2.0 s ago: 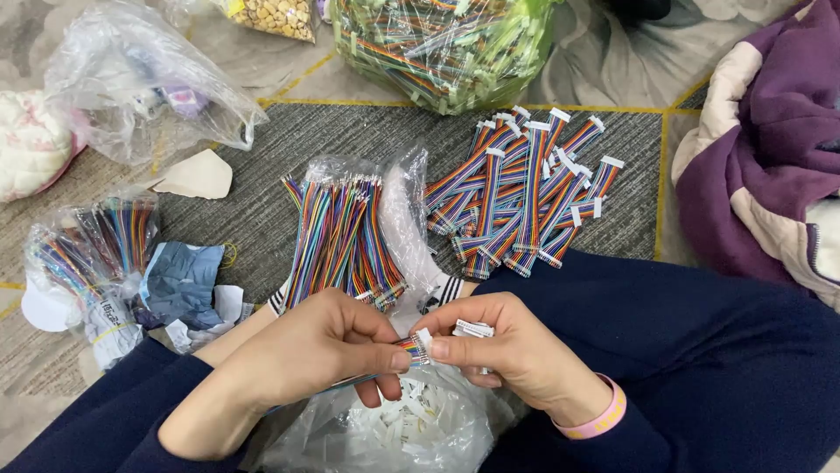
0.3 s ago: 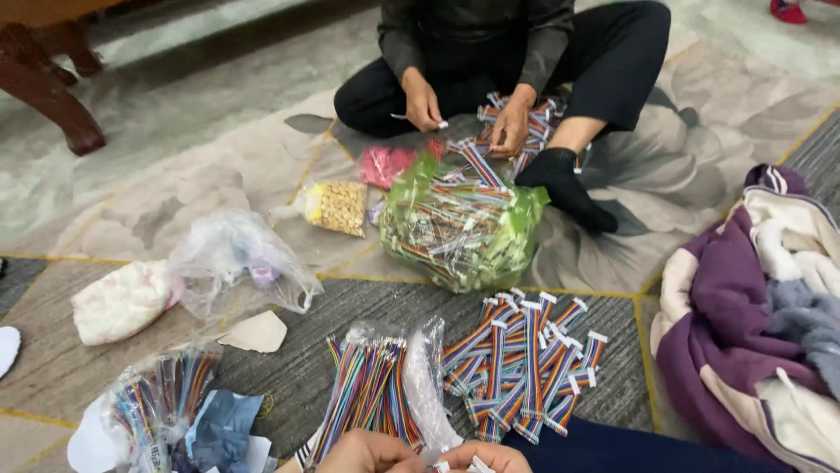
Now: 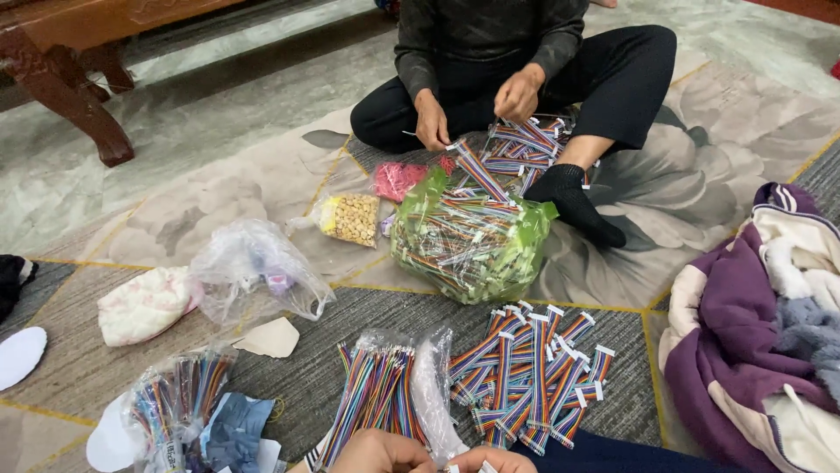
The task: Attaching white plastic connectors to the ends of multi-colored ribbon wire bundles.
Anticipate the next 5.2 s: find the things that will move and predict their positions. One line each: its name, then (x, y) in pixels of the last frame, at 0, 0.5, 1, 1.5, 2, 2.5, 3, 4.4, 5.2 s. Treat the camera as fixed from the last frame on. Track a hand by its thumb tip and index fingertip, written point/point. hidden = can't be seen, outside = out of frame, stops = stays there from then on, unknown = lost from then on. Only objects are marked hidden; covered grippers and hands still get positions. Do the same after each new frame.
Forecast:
rainbow ribbon wire: hidden outside outside (438, 467) outside outside (367, 468) (489, 365) (489, 365)
handful of white plastic connectors: (487, 468) outside outside (496, 465) (489, 467) (483, 468) (483, 465) (483, 468) outside
left hand: (423, 465)/outside outside outside (435, 472)/outside (432, 469)/outside (430, 472)/outside (427, 467)/outside (418, 423)/(410, 421) (431, 448)/(431, 449)
right hand: (459, 468)/(449, 463) outside outside (463, 471)/(452, 465) outside/(451, 470) outside (452, 469)/(446, 458) (466, 422)/(446, 438) (441, 471)/outside

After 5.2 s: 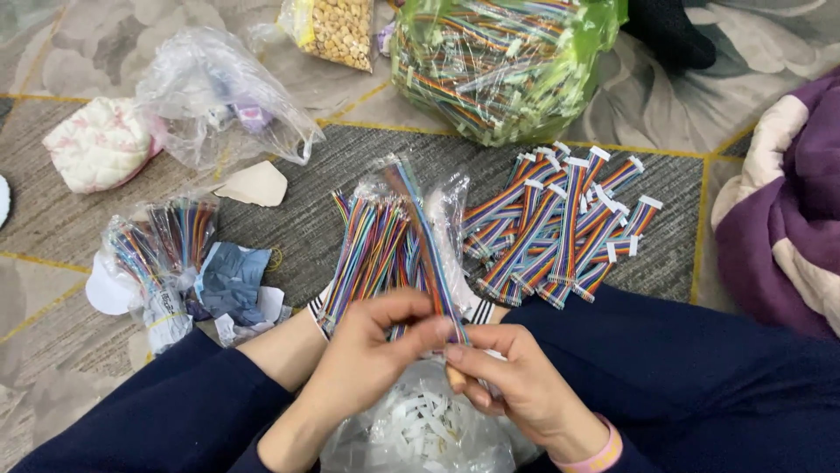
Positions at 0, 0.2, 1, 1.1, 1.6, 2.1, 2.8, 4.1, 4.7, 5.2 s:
rainbow ribbon wire: (424, 250) (414, 257) (399, 270) (396, 270) (392, 288) (409, 341) (438, 353) (371, 321) (453, 332) (404, 362)
handful of white plastic connectors: (491, 360) (488, 355) (485, 359) (483, 364) (479, 372) (522, 302) (529, 297) (502, 340) (495, 362) (515, 347)
left hand: (443, 332)/(443, 331) (451, 341)/(467, 344) (424, 306)/(443, 301) (428, 325)/(448, 326) (381, 270)/(405, 272) (415, 274)/(434, 279) (475, 312)/(482, 330) (380, 259)/(398, 263) (449, 345)/(458, 360) (449, 366)/(450, 386)
right hand: (453, 352)/(457, 380) (452, 348)/(459, 375) (449, 360)/(432, 368) (448, 365)/(434, 377) (443, 377)/(427, 385) (501, 256)/(473, 258) (485, 287)/(474, 298) (486, 310)/(469, 294) (473, 317)/(447, 313) (478, 348)/(461, 340)

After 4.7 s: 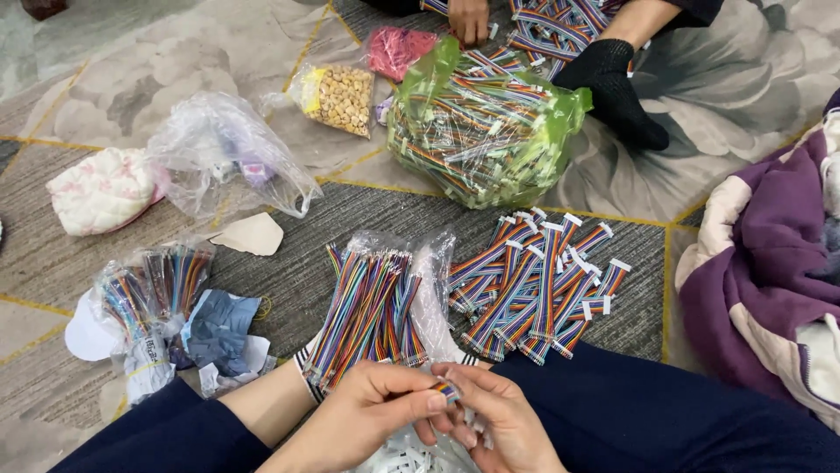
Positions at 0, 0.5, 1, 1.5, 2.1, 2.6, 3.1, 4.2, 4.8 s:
rainbow ribbon wire: (440, 392) (392, 420) (373, 422) (372, 423) (367, 417) (367, 425) (399, 400) (401, 401) (389, 403)
handful of white plastic connectors: (479, 423) (498, 409) (513, 414) (508, 409) (497, 394) (492, 402) (491, 395) stops
left hand: (435, 405)/(444, 420) (435, 426)/(436, 447) (431, 416)/(429, 434) (430, 417)/(426, 437) (426, 413)/(419, 430) (422, 421)/(413, 436) (434, 404)/(423, 422) (425, 386)/(427, 407) (423, 400)/(426, 408)
right hand: (458, 377)/(434, 371) (463, 408)/(446, 399) (472, 402)/(453, 393) (470, 404)/(454, 395) (461, 407)/(449, 397) (454, 414)/(445, 408) (450, 399)/(445, 390) (458, 397)/(447, 388) (457, 400)/(450, 392)

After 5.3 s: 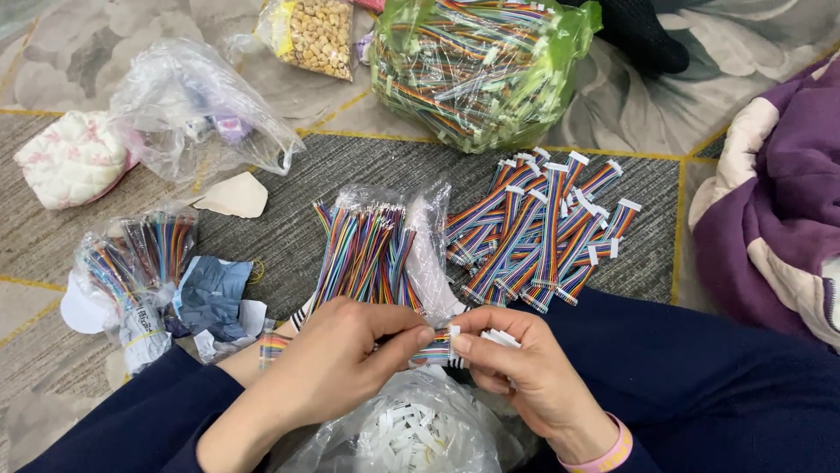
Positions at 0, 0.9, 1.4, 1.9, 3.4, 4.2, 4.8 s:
rainbow ribbon wire: (361, 348) (360, 352) (377, 355) (356, 352) (359, 352) (359, 365) (373, 370)
left hand: (422, 338)/(410, 355) (425, 334)/(412, 354) (418, 342)/(412, 353) (427, 341)/(423, 352) (421, 343)/(400, 355) (424, 362)/(411, 369) (429, 356)/(421, 366)

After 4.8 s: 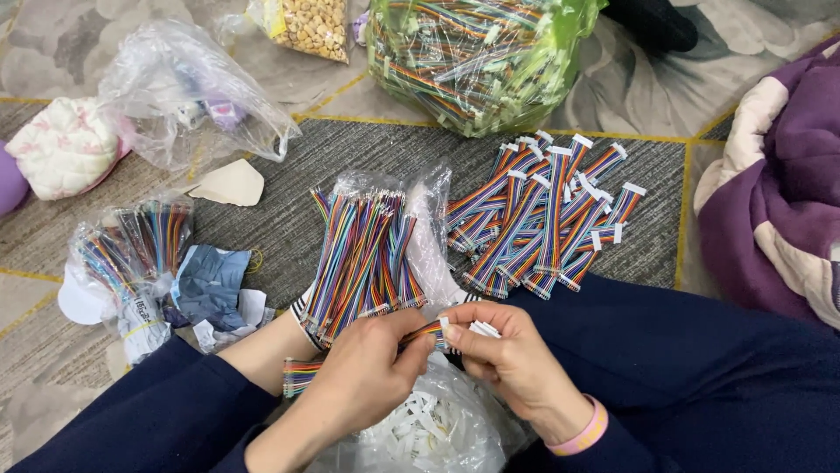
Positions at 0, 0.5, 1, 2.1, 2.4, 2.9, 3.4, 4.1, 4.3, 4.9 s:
rainbow ribbon wire: (367, 361) (538, 232) stops
rainbow ribbon wire: hidden hidden hidden (427, 258) (428, 270) (431, 256) (419, 274) (398, 278) (421, 258) (387, 287)
handful of white plastic connectors: (483, 330) (598, 281) (539, 300) (494, 361) (478, 382) (481, 340) (482, 350) (480, 354) (481, 346) (475, 358)
left hand: (424, 346)/(416, 356) (497, 252)/(488, 237) (390, 324)/(373, 308) (425, 316)/(432, 322) (442, 332)/(467, 325) (441, 344)/(460, 330) (435, 331)/(452, 339) (400, 283)/(418, 294) (430, 347)/(456, 328) (385, 294)/(412, 288)
right hand: (451, 337)/(443, 327) (631, 221)/(584, 231) (534, 251)/(507, 255) (449, 343)/(432, 364) (464, 336)/(420, 385) (450, 354)/(433, 352) (441, 369)/(428, 357) (442, 372)/(425, 377) (448, 361)/(438, 364) (433, 376)/(422, 378)

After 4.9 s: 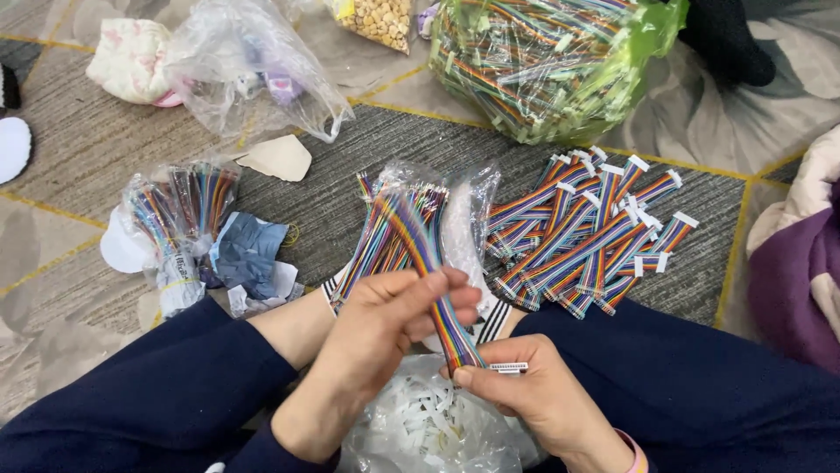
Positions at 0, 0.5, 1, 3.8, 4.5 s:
rainbow ribbon wire: (432, 282) (407, 287) (460, 405) (462, 375) (509, 330)
handful of white plastic connectors: (508, 368) (493, 385) (556, 346) (567, 327) (565, 362)
left hand: (433, 289)/(458, 287) (388, 245)/(413, 246) (497, 364)/(511, 377) (498, 357)/(512, 370) (526, 328)/(531, 339)
right hand: (463, 379)/(452, 379) (453, 400)/(441, 401) (522, 329)/(492, 334) (599, 275)/(546, 267) (557, 297)/(524, 299)

